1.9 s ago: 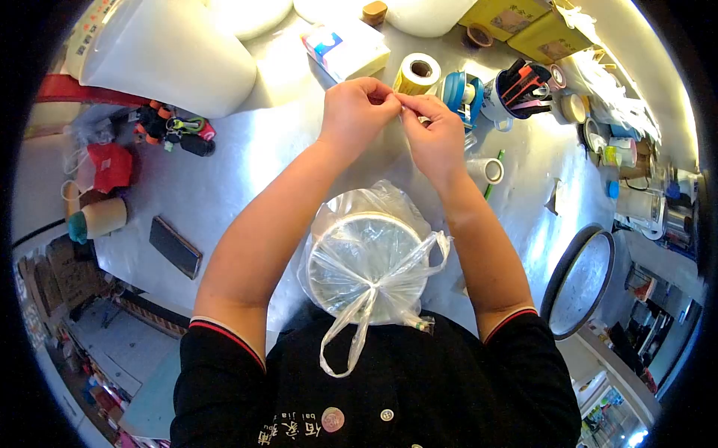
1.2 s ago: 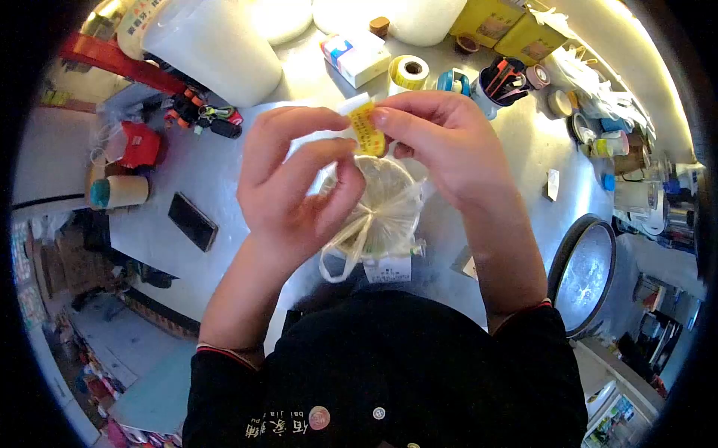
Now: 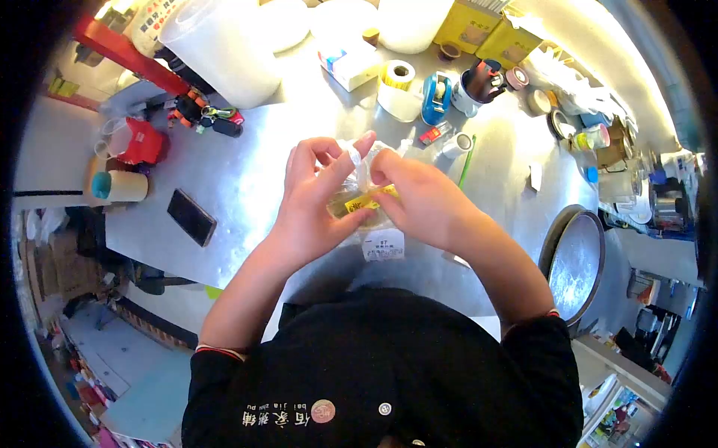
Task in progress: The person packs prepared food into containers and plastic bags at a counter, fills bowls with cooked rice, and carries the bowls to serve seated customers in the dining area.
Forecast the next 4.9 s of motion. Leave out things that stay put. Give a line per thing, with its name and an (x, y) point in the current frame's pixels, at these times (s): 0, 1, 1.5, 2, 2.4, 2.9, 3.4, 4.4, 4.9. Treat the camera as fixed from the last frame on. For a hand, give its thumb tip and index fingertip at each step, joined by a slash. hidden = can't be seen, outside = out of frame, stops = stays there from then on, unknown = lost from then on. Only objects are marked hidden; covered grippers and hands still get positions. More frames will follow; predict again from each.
food container in a clear plastic bag: (365, 196) (334, 158) (334, 158) hidden hidden hidden hidden hidden hidden
yellow seal sticker: (368, 200) (364, 183) hidden hidden hidden hidden hidden hidden hidden
left hand: (369, 217)/(369, 139) (352, 287)/(357, 284) (499, 344)/(500, 338) (574, 346)/(576, 345) (593, 343)/(593, 342) (623, 329)/(623, 328) (629, 334)/(628, 333) (653, 338)/(652, 339) (648, 353)/(646, 355)
right hand: (381, 199)/(382, 177) (468, 257)/(474, 249) (510, 341)/(510, 335) (517, 390)/(513, 388) (567, 371)/(564, 371) (589, 359)/(587, 359) (616, 359)/(615, 358) (612, 367)/(610, 368) (615, 392)/(613, 393)

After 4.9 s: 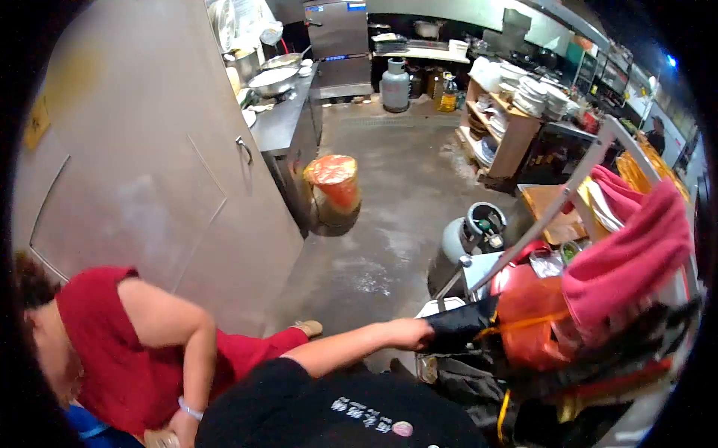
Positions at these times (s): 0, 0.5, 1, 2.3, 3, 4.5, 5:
white bowl of rice: (305, 72) (305, 72) (305, 72) (305, 72) (310, 70) (337, 70) (387, 81)
white bowl of rice: (307, 63) (307, 63) (307, 63) (307, 63) (307, 63) (319, 63) (337, 57)
left hand: (422, 347)/(429, 341) (402, 207)/(406, 205) (372, 131)/(373, 132) (302, 82)/(301, 83) (304, 71)/(304, 72) (336, 70)/(332, 69) (394, 80)/(388, 82)
right hand: (529, 353)/(532, 350) (479, 305)/(480, 306) (452, 206)/(453, 209) (317, 74)/(313, 74) (314, 65)/(307, 68) (325, 64)/(309, 61) (349, 58)/(330, 64)

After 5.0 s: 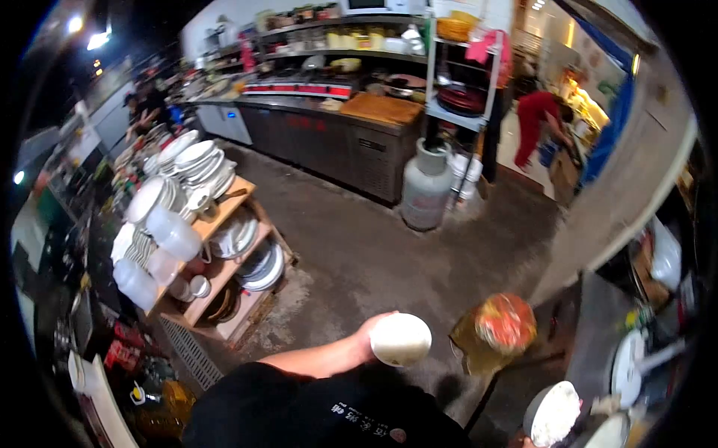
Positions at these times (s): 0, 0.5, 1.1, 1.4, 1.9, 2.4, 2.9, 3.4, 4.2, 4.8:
white bowl of rice: (401, 339) (439, 186) (519, 138) (538, 126) (538, 102) (525, 91) (496, 88) (478, 77) (446, 57) (414, 48)
white bowl of rice: (553, 413) (555, 183) (578, 144) (580, 133) (567, 109) (545, 100) (516, 79) (491, 66) (463, 52) (430, 46)
left hand: (396, 312)/(411, 318) (425, 176)/(436, 176) (515, 126)/(526, 137) (533, 119)/(543, 124) (533, 96)/(540, 100) (519, 86)/(525, 89) (492, 85)/(495, 85) (473, 76)/(478, 73) (441, 55)/(445, 55) (410, 46)/(412, 46)
right hand: (522, 397)/(570, 378) (524, 174)/(533, 166) (581, 146)/(578, 146) (585, 136)/(578, 137) (575, 110)/(565, 110) (551, 97)/(542, 101) (521, 78)/(513, 76) (494, 64)/(488, 65) (464, 50)/(461, 51) (431, 45)/(428, 45)

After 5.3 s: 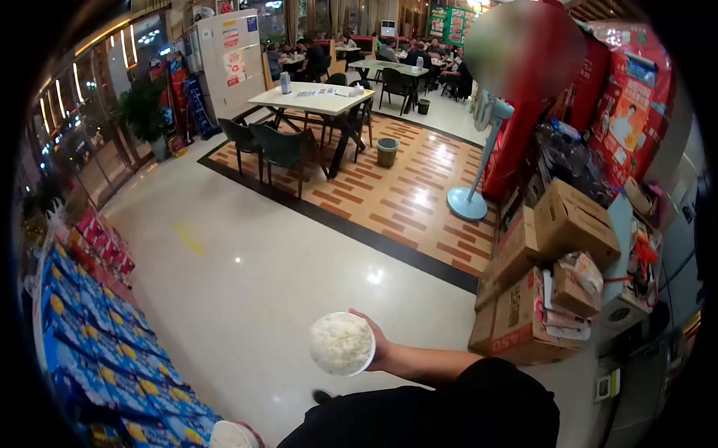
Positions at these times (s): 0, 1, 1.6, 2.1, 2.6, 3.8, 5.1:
white bowl of rice: hidden hidden (162, 143) (169, 128) (200, 101) (259, 68) (284, 56)
white bowl of rice: (342, 344) (201, 145) (202, 125) (203, 106) (228, 91) (278, 64) (299, 57)
right hand: (350, 309)/(319, 321) (209, 136)/(198, 137) (209, 119)/(203, 120) (209, 102)/(204, 102) (234, 87)/(230, 88) (281, 62)/(277, 63) (300, 57)/(297, 57)

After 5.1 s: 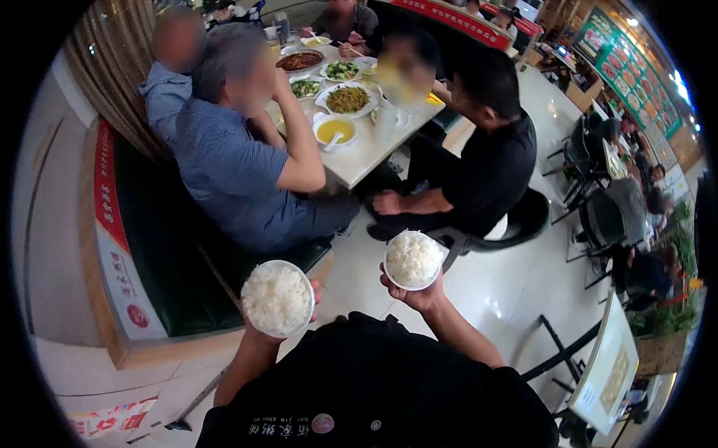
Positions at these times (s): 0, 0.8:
white bowl of rice: (277, 299) (286, 182)
white bowl of rice: (413, 260) (371, 165)
left hand: (239, 281)/(292, 267) (260, 176)/(286, 161)
right hand: (429, 246)/(396, 245) (379, 154)/(361, 159)

